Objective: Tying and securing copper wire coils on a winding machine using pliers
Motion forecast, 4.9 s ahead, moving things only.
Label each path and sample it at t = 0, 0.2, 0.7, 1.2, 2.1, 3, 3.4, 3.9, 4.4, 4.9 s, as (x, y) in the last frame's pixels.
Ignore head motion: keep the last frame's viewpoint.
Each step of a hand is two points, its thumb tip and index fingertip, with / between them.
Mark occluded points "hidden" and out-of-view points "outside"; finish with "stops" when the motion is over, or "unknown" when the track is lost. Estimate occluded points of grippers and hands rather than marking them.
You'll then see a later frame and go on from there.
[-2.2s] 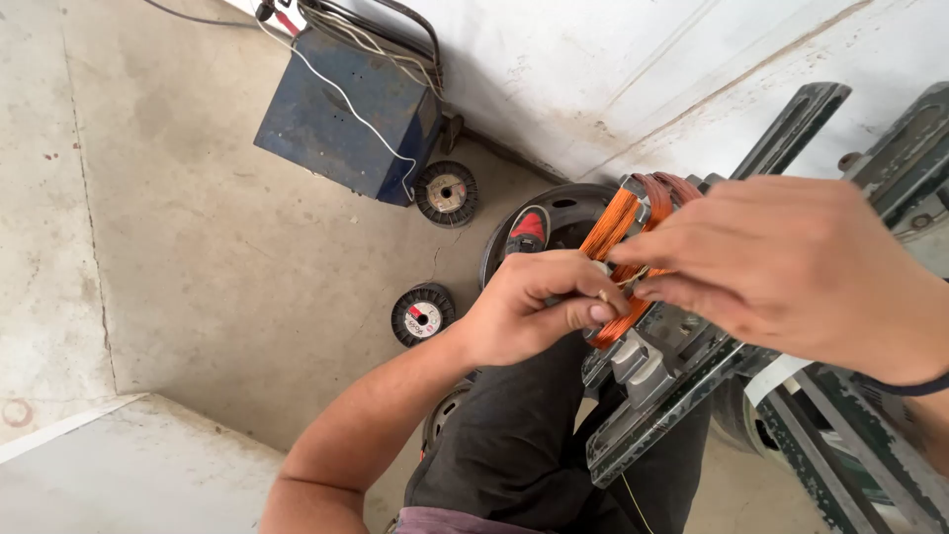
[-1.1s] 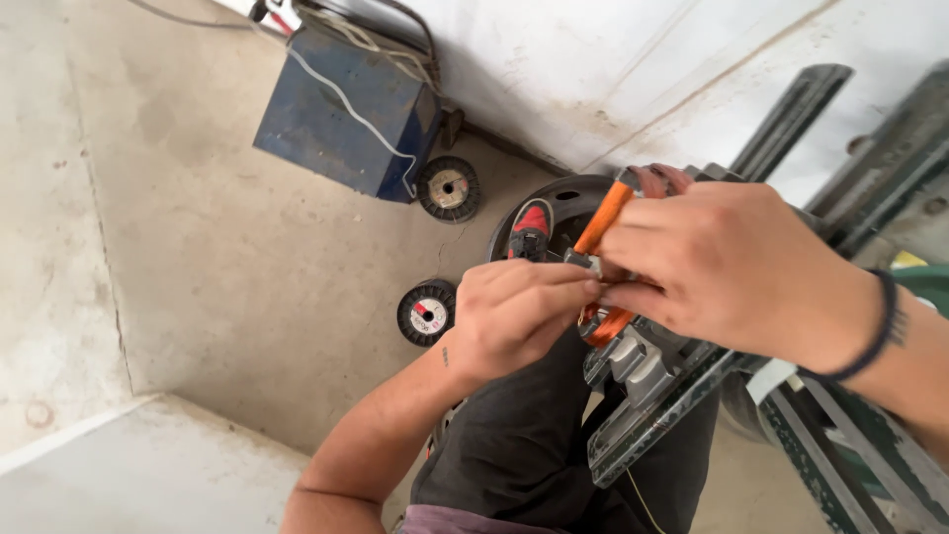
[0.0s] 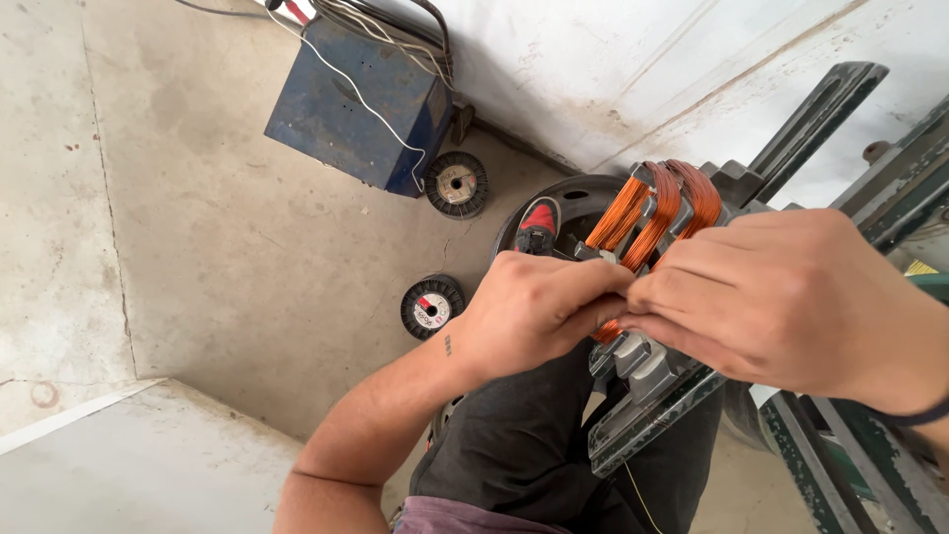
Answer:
thin yellow tie string: (642, 501) (642, 501) (642, 501) (642, 501) (642, 501) outside (661, 469) (628, 281) outside outside
left hand: (627, 300)/(628, 291) (616, 297)/(615, 290) (590, 284)/(604, 278) (603, 282)/(609, 289) (541, 406)/(551, 389) outside (582, 398)/(584, 388) (619, 289)/(616, 284) outside outside
right hand: (629, 314)/(663, 303) (637, 306)/(653, 275) (623, 289)/(654, 273) (656, 280)/(674, 288) outside/(898, 503) outside (706, 411)/(687, 400) (672, 351)/(660, 338) outside outside

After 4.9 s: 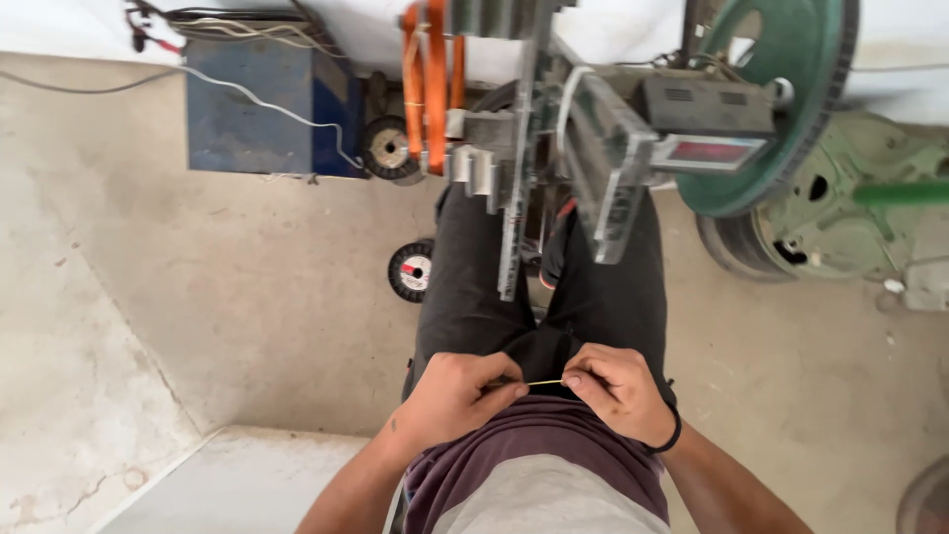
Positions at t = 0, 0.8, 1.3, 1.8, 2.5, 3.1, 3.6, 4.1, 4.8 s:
thin yellow tie string: (544, 383) (549, 391) (540, 351) (527, 327) (594, 291) (632, 318) stops
thin yellow tie string: hidden hidden hidden hidden hidden hidden hidden (362, 268) (383, 265)
left hand: (520, 386)/(517, 388) (503, 390)/(484, 399) (540, 368)/(540, 338) (514, 332)/(520, 317) (491, 334)/(497, 308) (510, 347)/(514, 326) outside/(448, 514) (357, 290)/(346, 322) (372, 278)/(353, 307)
right hand: (568, 373)/(567, 385) (598, 390)/(598, 393) (588, 364)/(591, 369) (622, 401)/(621, 374) (650, 308)/(641, 321) (697, 345)/(688, 357) (624, 275)/(618, 270) (454, 183)/(441, 175) (514, 222)/(513, 216)

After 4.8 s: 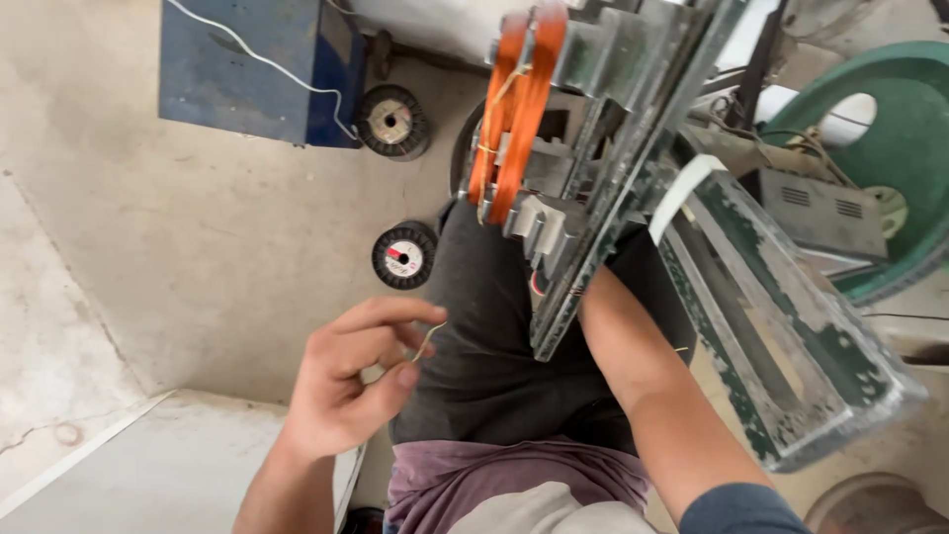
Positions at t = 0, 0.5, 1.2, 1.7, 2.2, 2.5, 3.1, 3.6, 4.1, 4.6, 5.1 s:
thin yellow tie string: (426, 341) outside outside (546, 419) (486, 402) (513, 421) (542, 413) (514, 350) (498, 157) (511, 113) hidden
left hand: (415, 361)/(386, 387) outside outside (538, 436)/(545, 447) (480, 418)/(489, 422) (501, 428)/(512, 432) (547, 445)/(559, 400) (498, 361)/(505, 352) (490, 144)/(476, 158) (501, 127)/(476, 135) (537, 174)/(545, 156)
right hand: (534, 252)/(532, 242) (639, 346)/(633, 321) (683, 383)/(689, 369) (556, 407)/(569, 355) (549, 417)/(541, 391) (521, 422)/(507, 406) (541, 435)/(538, 426) (641, 306)/(622, 304) (565, 166)/(520, 114) (531, 111)/(505, 97) (567, 131)/(552, 133)

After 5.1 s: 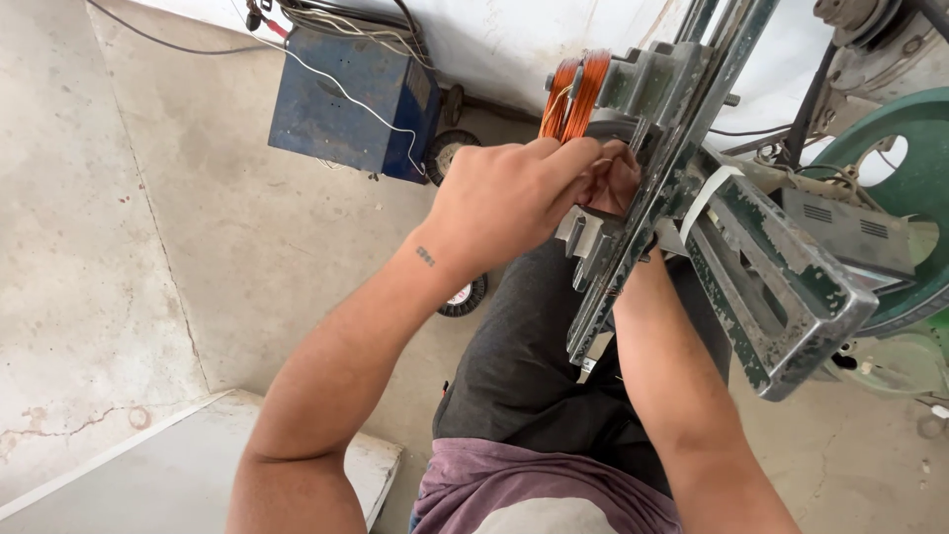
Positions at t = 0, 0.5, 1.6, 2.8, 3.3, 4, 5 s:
thin yellow tie string: hidden hidden hidden (587, 168) (582, 176) (570, 182) (558, 172)
left hand: (577, 169)/(584, 155) (564, 170)/(583, 144) (554, 162)/(572, 117) (563, 174)/(560, 176) (544, 186)/(545, 173) (544, 196)/(549, 197) (540, 182)/(538, 173)
right hand: (614, 160)/(600, 161) (586, 169)/(582, 137) (581, 144)/(574, 151) (765, 162)/(717, 105) (615, 174)/(618, 172) (608, 186)/(631, 179) (589, 178)/(607, 173)

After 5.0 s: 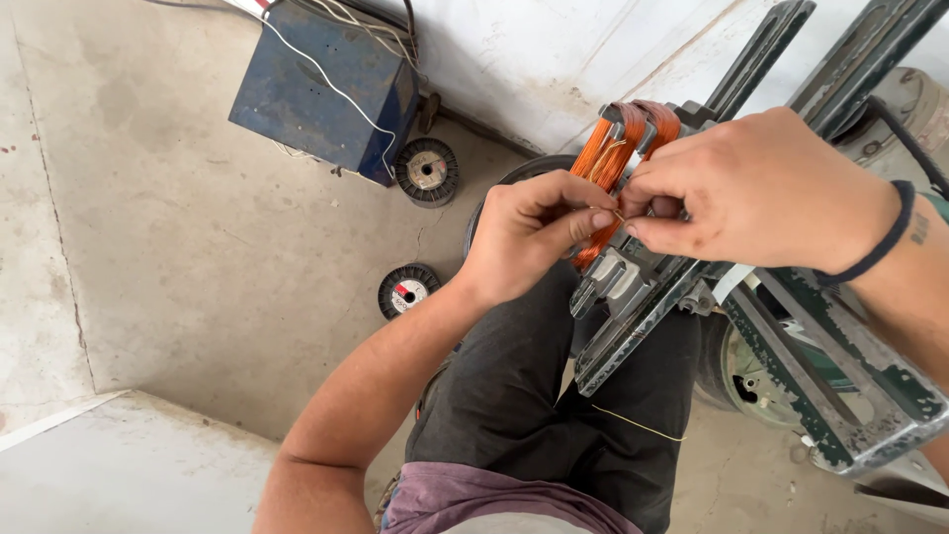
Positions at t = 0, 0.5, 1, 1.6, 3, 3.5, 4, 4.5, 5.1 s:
thin yellow tie string: (636, 423) (636, 423) (636, 423) (636, 423) (636, 423) (636, 423) (636, 423) (636, 423) (660, 432)
left hand: (610, 224)/(608, 214) (596, 224)/(613, 224) (587, 205)/(585, 203) (627, 225)/(616, 214) (611, 210)/(606, 220) (613, 220)/(625, 229) (581, 250)/(600, 229) (592, 417)/(602, 381) (631, 431)/(627, 401)
right hand: (641, 223)/(657, 221) (631, 220)/(662, 215) (693, 245)/(717, 248) (653, 219)/(692, 221) (655, 202)/(625, 193) (664, 182)/(692, 200) (710, 207)/(715, 150) (754, 445)/(752, 438) (668, 437)/(670, 433)

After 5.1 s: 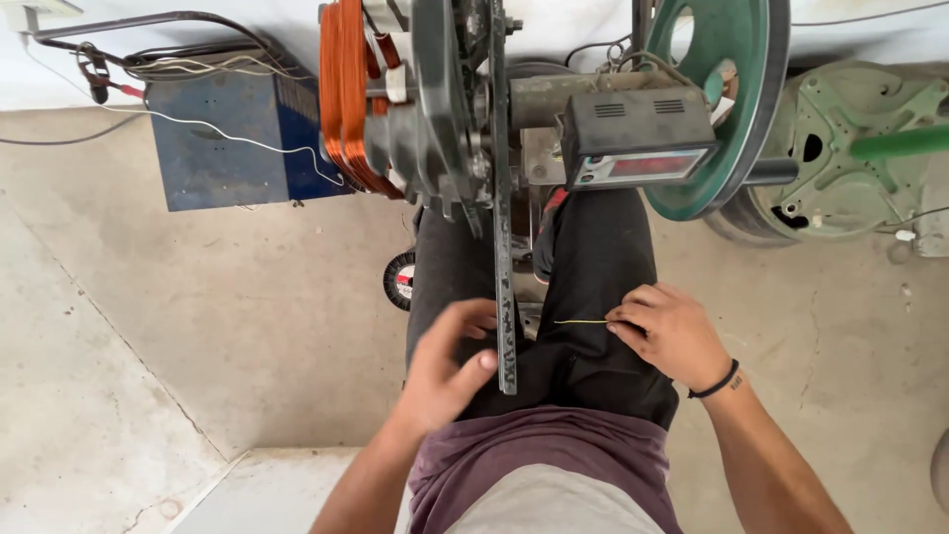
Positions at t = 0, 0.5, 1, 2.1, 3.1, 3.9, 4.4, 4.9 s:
thin yellow tie string: (590, 322) (566, 300) (568, 316) (552, 318) (548, 317) (545, 322) stops
left hand: (489, 347)/(499, 316) (554, 306)/(571, 300) (546, 270)/(565, 264) (543, 313)/(549, 316) (537, 312)/(537, 319) (537, 315)/(535, 312) (533, 320)/(528, 321) (509, 313)/(509, 314)
right hand: (611, 321)/(613, 315) (579, 316)/(581, 310) (569, 325)/(570, 322) (556, 316)/(557, 323) (545, 318)/(548, 309) (538, 321)/(542, 318) (538, 327)/(537, 324) (540, 325)/(545, 326)

